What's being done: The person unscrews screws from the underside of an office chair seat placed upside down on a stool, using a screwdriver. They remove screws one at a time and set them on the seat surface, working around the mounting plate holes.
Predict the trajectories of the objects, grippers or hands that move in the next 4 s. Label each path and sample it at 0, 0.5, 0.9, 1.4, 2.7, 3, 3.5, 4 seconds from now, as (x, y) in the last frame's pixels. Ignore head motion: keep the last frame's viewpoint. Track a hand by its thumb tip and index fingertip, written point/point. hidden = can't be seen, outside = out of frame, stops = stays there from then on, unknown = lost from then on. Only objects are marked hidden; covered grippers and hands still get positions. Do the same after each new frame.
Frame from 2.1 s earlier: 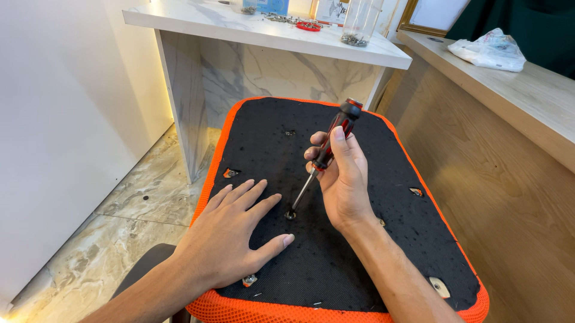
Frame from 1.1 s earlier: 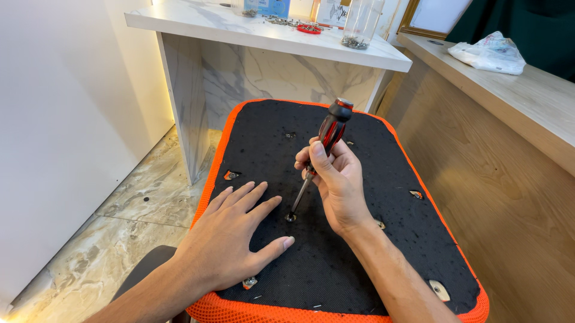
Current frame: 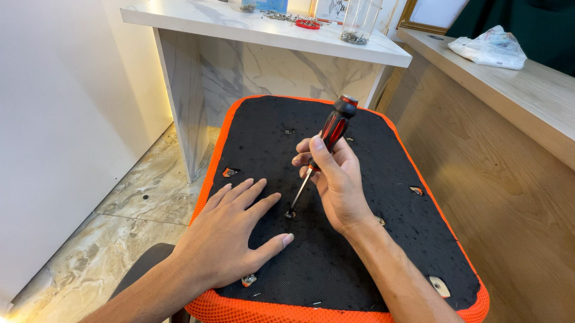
right hand: (319, 137)/(310, 140) (320, 137)/(311, 139) (321, 137)/(310, 137) (328, 138)/(305, 129) (330, 136)/(312, 139) (323, 137)/(305, 136) stops

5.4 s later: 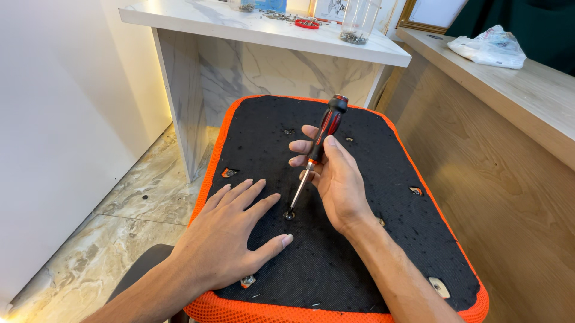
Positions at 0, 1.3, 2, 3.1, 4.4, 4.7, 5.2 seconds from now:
red and black screwdriver: (316, 153) (328, 158) (314, 152) (315, 150) (309, 147) (321, 153) (325, 158)
right hand: (331, 139)/(306, 133) (330, 133)/(316, 137) (329, 137)/(302, 132) (338, 133)/(304, 128) (320, 137)/(304, 128) (318, 139)/(306, 131) (342, 131)/(316, 130)

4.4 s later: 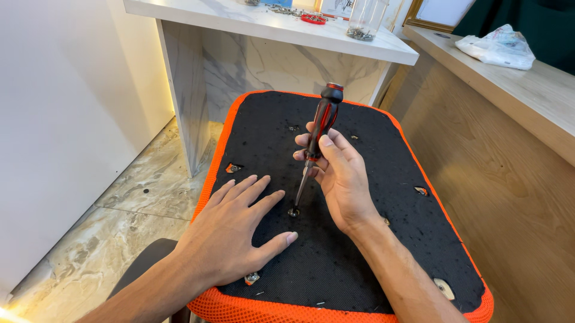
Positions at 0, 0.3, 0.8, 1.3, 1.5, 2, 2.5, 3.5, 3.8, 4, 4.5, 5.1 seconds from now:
red and black screwdriver: (315, 146) (327, 153) (331, 158) (333, 158) (323, 152) (320, 151) (317, 149) (321, 151) (330, 157) (316, 150) (319, 152) (320, 151)
right hand: (328, 137)/(311, 127) (325, 139)/(313, 131) (350, 132)/(323, 130) (334, 137)/(323, 130) (340, 136)/(316, 127) (338, 138)/(309, 131) (333, 140)/(309, 131) (340, 137)/(311, 131) (328, 138)/(318, 140) (338, 137)/(308, 133) (341, 138)/(306, 133) (334, 138)/(313, 134)

